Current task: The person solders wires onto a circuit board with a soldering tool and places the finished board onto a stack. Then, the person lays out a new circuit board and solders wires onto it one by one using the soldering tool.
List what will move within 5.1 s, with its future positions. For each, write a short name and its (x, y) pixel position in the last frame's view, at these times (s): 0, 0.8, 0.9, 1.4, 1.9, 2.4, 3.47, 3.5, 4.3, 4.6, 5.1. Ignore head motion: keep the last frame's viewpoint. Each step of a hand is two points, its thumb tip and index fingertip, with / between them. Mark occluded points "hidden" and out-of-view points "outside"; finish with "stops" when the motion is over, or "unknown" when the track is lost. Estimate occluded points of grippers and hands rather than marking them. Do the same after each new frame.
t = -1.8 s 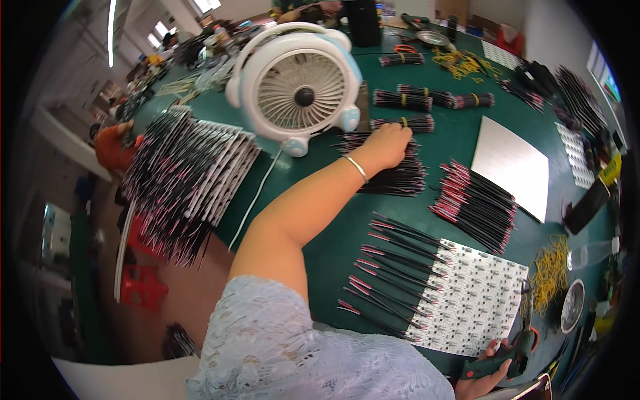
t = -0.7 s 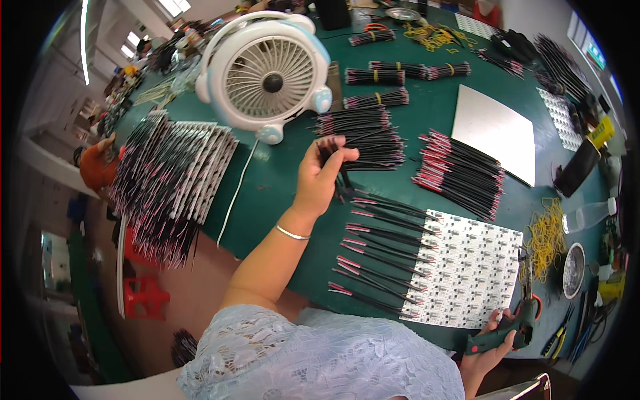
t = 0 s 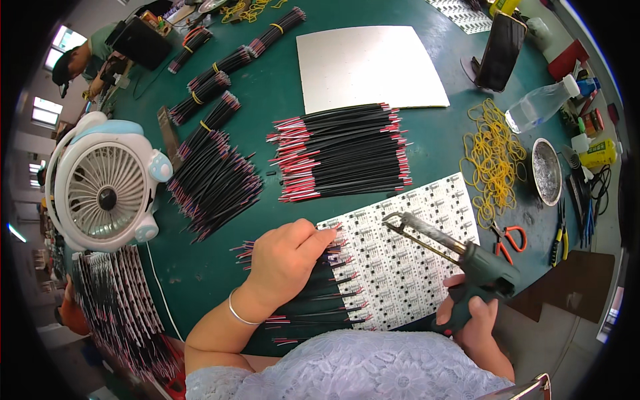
green soldering gun: (476, 264) (424, 266) (424, 266) (419, 267) (424, 269) (420, 273) (430, 283) (430, 283) (429, 284) (423, 284) (446, 286)
small bunch of black wires: (292, 256) (293, 247) (294, 247) (296, 243) (296, 237) (296, 241) (298, 256) stops
left hand: (320, 246)/(330, 233) (320, 238)/(336, 224) (320, 237)/(337, 224) (323, 236)/(336, 224) (322, 235)/(334, 225) (323, 239)/(331, 229) (322, 259)/(338, 242) (322, 260)/(339, 242) (328, 256)/(337, 244) stops
right hand: (476, 297)/(461, 266) (418, 309)/(417, 287) (418, 308)/(417, 287) (415, 306)/(419, 284) (417, 310)/(418, 289) (416, 309)/(416, 289) (423, 317)/(422, 299) (422, 318)/(422, 299) (428, 311)/(426, 294) (427, 311)/(423, 297) (433, 321)/(431, 296)

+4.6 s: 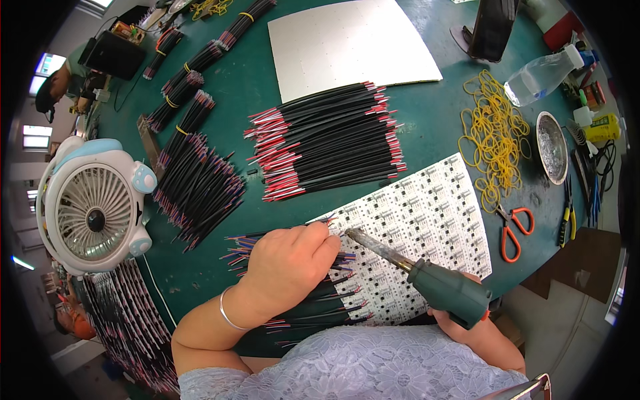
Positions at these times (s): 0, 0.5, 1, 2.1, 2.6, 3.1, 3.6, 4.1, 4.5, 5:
green soldering gun: (427, 277) (451, 279) (449, 284) (441, 291) (429, 291) (469, 286) (447, 300) (432, 301) (438, 308) (430, 306)
small bunch of black wires: (292, 255) (291, 255) (295, 272) (303, 272) (302, 273) (303, 274) (306, 289) stops
left hand: (323, 256)/(333, 242) (323, 258)/(332, 245) (319, 272)/(331, 259) (332, 266)/(341, 253) (331, 269)/(342, 257) (331, 272)/(341, 259) (330, 284)/(338, 273) (330, 283)/(347, 269) (333, 282)/(347, 268) (337, 288)/(349, 272)
right hand: (432, 305)/(427, 291) (438, 317)/(435, 289) (438, 318)/(436, 296) (437, 320)/(433, 304) (435, 320)/(429, 303) (444, 328)/(442, 299) (439, 330)/(441, 309) (433, 331)/(433, 313) (437, 331)/(432, 319) (436, 333)/(432, 320)

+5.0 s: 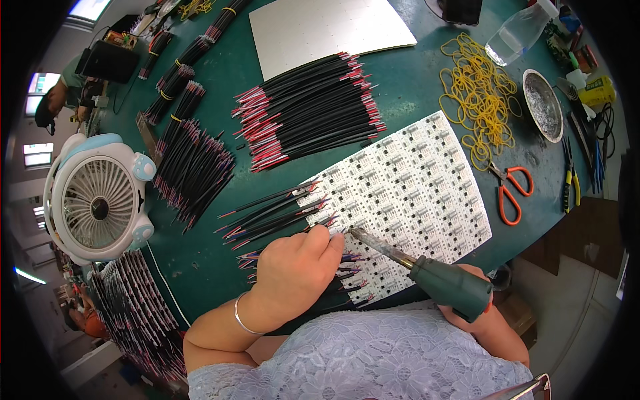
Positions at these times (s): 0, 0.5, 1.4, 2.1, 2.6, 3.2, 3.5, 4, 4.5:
green soldering gun: (428, 274) (471, 267) (439, 283) (432, 288) (434, 286) (466, 282) (458, 288) (443, 296) (435, 298)
small bunch of black wires: (299, 262) (301, 265) (305, 272) (306, 273) (308, 273) (307, 274) (308, 282) (314, 290) (315, 289)
left hand: (328, 256)/(339, 238) (330, 258)/(338, 241) (327, 275)/(343, 254) (335, 261)/(336, 258) (333, 266)/(346, 254) (332, 266)/(342, 253) (338, 277)/(341, 261) (340, 277)/(355, 265) (342, 276)/(352, 264)
right hand: (436, 304)/(432, 289) (451, 300)/(448, 279) (442, 307)/(439, 291) (437, 310)/(432, 297) (439, 314)/(434, 298) (452, 307)/(447, 283) (450, 315)/(447, 299) (441, 316)/(440, 306) (438, 317)/(433, 305)

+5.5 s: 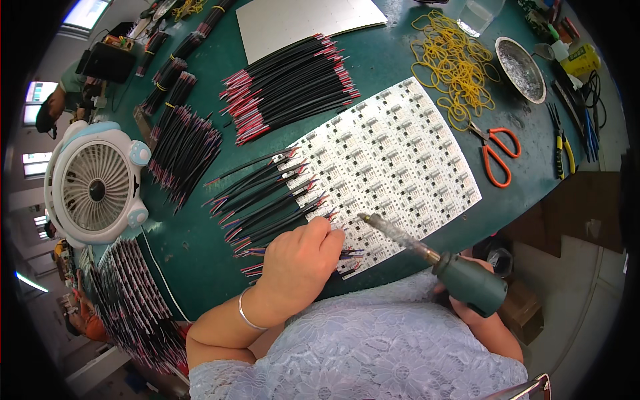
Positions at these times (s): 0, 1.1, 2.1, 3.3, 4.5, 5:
green soldering gun: (452, 270) (432, 279) (434, 281) (441, 288) (439, 292) (495, 270)
small bunch of black wires: (302, 262) (303, 269) (307, 271) (308, 281) (313, 286) (326, 283)
left hand: (327, 249)/(337, 236) (330, 261)/(344, 248) (336, 262)/(347, 253) (343, 275)/(350, 260) (347, 277)/(357, 265) (366, 290)/(348, 257)
right hand: (445, 289)/(442, 266) (437, 304)/(437, 286) (436, 307)/(437, 289) (442, 315)/(443, 297) (439, 318)/(442, 298) (487, 303)/(475, 264)

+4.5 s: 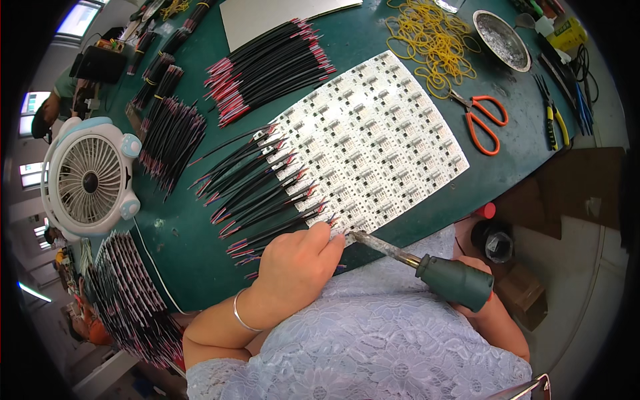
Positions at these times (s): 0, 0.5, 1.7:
green soldering gun: (434, 270) (491, 243) (451, 258)
small bunch of black wires: (298, 264) (306, 257) (314, 241)
left hand: (333, 255)/(342, 241) (349, 264)/(329, 228) (350, 233)/(364, 222)
right hand: (436, 299)/(437, 276) (485, 279)/(470, 239) (449, 282)/(447, 270)

